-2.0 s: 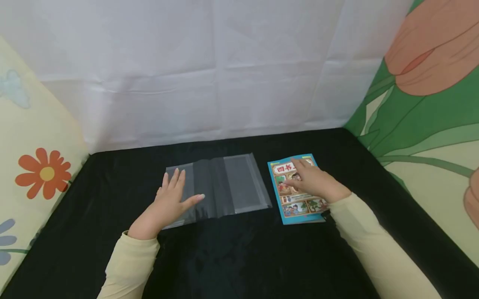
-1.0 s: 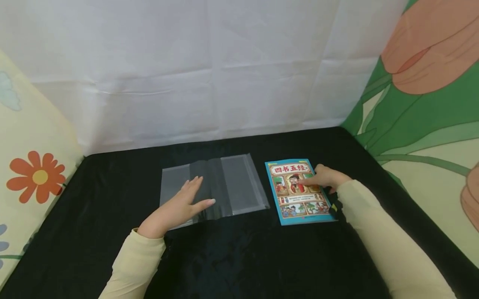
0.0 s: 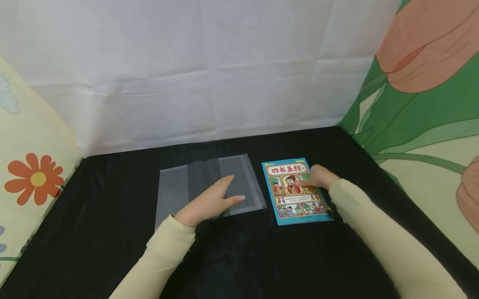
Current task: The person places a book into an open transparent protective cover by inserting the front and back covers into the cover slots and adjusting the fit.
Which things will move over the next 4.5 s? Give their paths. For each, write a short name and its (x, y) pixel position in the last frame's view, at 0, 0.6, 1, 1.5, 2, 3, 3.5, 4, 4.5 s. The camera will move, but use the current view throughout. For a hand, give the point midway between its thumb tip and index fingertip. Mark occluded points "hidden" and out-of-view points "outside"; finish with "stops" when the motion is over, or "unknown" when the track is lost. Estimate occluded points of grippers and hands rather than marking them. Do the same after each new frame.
blue illustrated book: (296, 191) (296, 189) (296, 190) (297, 190) (297, 190) (298, 183) (295, 178) (291, 177) (282, 177)
left hand: (248, 186) (273, 192) (285, 194) (290, 190) (288, 189) (287, 183) (281, 177) (273, 175) (263, 175)
right hand: (312, 185) (310, 184) (310, 183) (310, 184) (309, 184) (320, 173) (319, 165) (316, 162) (309, 160)

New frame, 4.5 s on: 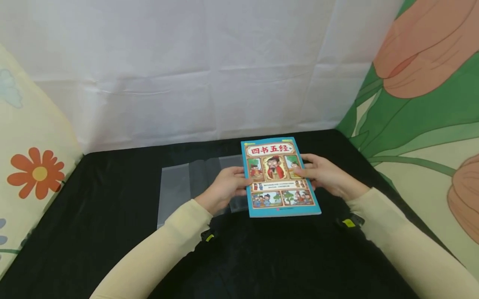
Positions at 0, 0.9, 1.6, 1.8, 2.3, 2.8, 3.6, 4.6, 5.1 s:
blue illustrated book: (280, 176) (272, 175) (264, 176) (262, 178) (256, 179) (252, 182) (245, 184) (239, 184) (237, 183)
left hand: (261, 174) (252, 172) (245, 174) (243, 175) (239, 178) (236, 180) (229, 183) (225, 185) (224, 186)
right hand: (306, 160) (298, 164) (290, 166) (288, 166) (283, 168) (279, 169) (272, 174) (266, 173) (264, 172)

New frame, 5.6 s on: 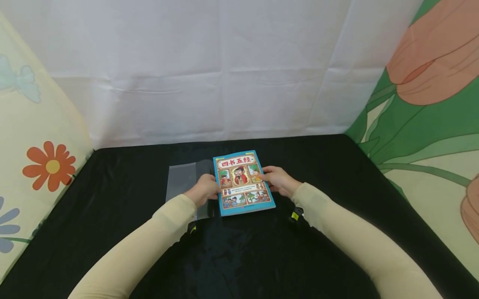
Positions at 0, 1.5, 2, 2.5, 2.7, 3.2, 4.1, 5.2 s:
left hand: (230, 186) (233, 186) (230, 184) (205, 191) (199, 194) stops

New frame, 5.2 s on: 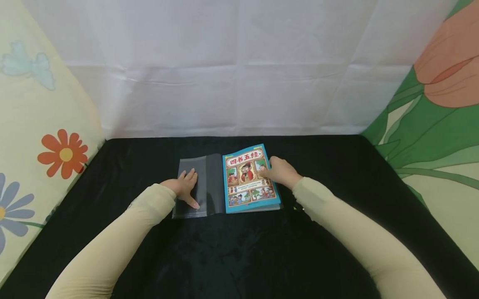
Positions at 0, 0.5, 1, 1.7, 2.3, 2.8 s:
right hand: (274, 171) (266, 153) (252, 145) (237, 157) (232, 170) (227, 178)

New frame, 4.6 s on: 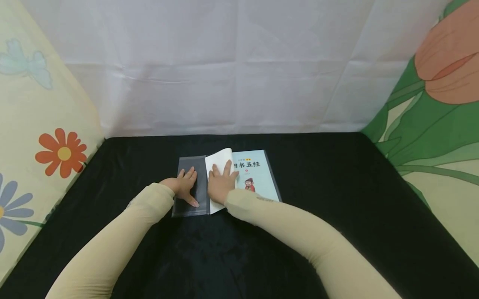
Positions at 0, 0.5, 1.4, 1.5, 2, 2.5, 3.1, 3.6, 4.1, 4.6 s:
right hand: (218, 177) (218, 175) (219, 169) (218, 170) (217, 173) (218, 175) (222, 172) (220, 175) (228, 169) (223, 172)

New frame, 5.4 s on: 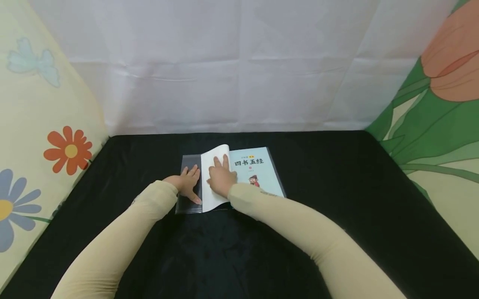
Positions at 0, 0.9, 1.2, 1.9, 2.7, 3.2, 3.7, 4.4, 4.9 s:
blue illustrated book: (240, 178) (238, 178) (237, 178) (235, 178) (233, 178) (232, 178) (231, 179) (230, 179) hidden
right hand: (218, 176) (225, 164) (224, 165) (228, 168) (224, 173) (229, 176) (228, 180) (230, 181) unknown

